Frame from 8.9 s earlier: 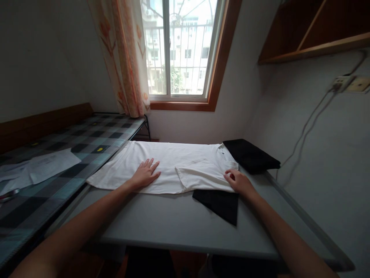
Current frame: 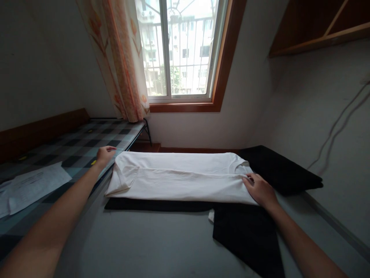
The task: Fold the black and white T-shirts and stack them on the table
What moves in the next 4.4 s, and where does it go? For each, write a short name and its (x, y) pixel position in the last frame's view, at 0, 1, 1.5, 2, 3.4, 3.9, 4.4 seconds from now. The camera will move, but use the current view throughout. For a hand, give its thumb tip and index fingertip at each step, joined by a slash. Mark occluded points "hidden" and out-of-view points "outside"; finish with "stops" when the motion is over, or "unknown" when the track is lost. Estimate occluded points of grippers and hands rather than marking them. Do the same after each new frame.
left hand: (120, 153)/(119, 151) (115, 189)/(120, 180) (108, 191)/(113, 184) (106, 195)/(109, 188) (104, 171)/(103, 173) (109, 172)/(105, 175) (108, 170)/(103, 170)
right hand: (243, 178)/(244, 177) (243, 178)/(243, 176) (243, 178)/(243, 175) (243, 178)/(244, 176) (243, 178)/(245, 175) (249, 180)/(257, 179) (244, 176)/(243, 175)

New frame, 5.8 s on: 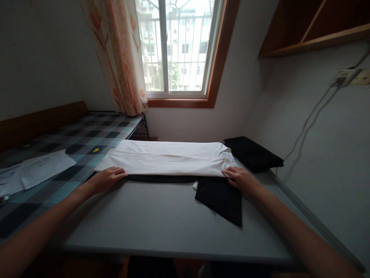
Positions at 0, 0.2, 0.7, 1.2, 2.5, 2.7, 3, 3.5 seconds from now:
white T-shirt: (171, 158) (170, 158) (170, 158) (169, 165) (173, 175) (175, 177) (174, 178) (170, 178)
black T-shirt with white logo: (206, 185) (206, 184) (207, 184) (206, 200) (199, 215) stops
left hand: (120, 177)/(128, 178) (120, 173)/(129, 170) (123, 173)/(129, 173) unknown
right hand: (229, 178)/(221, 174) (226, 177)/(221, 176) (227, 173)/(224, 176) (227, 189)/(228, 194) (210, 154)/(208, 152) (211, 146)/(211, 143) (208, 141)/(209, 140) (201, 141)/(203, 140)

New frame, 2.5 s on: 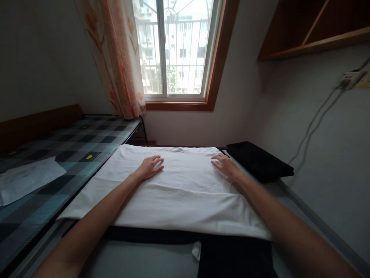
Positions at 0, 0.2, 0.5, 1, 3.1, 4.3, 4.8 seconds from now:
left hand: (163, 167)/(164, 161) (170, 169)/(171, 160) (169, 169)/(170, 161) (169, 169)/(170, 161) (183, 149)/(183, 146) stops
right hand: (213, 161)/(211, 160) (213, 152)/(213, 149) (210, 147)/(210, 145) (202, 147)/(204, 146) (218, 155)/(218, 152) (223, 151)/(221, 149) (223, 153)/(220, 151)

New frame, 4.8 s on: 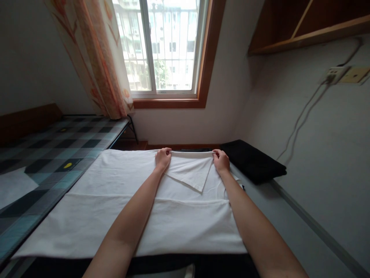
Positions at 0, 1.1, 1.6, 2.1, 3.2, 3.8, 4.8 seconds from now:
white T-shirt: (161, 196) (158, 197) (154, 196) (151, 197) (139, 224) (140, 247) (137, 238)
left hand: (170, 153)/(172, 150) (159, 153)/(161, 152) (117, 156)/(123, 155) (108, 155)/(110, 154) (60, 175)/(69, 171) (48, 189)/(60, 185) (142, 205)/(143, 185)
right hand: (214, 154)/(211, 152) (215, 155)/(211, 154) (215, 155)/(212, 153) (215, 155)/(213, 153) (232, 175)/(227, 174) (237, 195)/(233, 197) (211, 197)/(208, 185)

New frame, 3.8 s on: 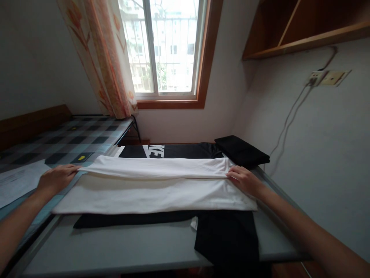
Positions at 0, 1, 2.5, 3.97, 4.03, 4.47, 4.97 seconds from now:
white T-shirt: (162, 184) (162, 173) (162, 173) (166, 167) (166, 167) (169, 166) (174, 165)
left hand: (76, 171)/(83, 170) (152, 185)/(152, 170) (132, 169)/(130, 162) (92, 167)/(91, 184) (94, 168)/(93, 184) unknown
right hand: (229, 175)/(226, 178) (209, 179)/(206, 170) (157, 166)/(158, 159) (201, 157)/(202, 152) unknown

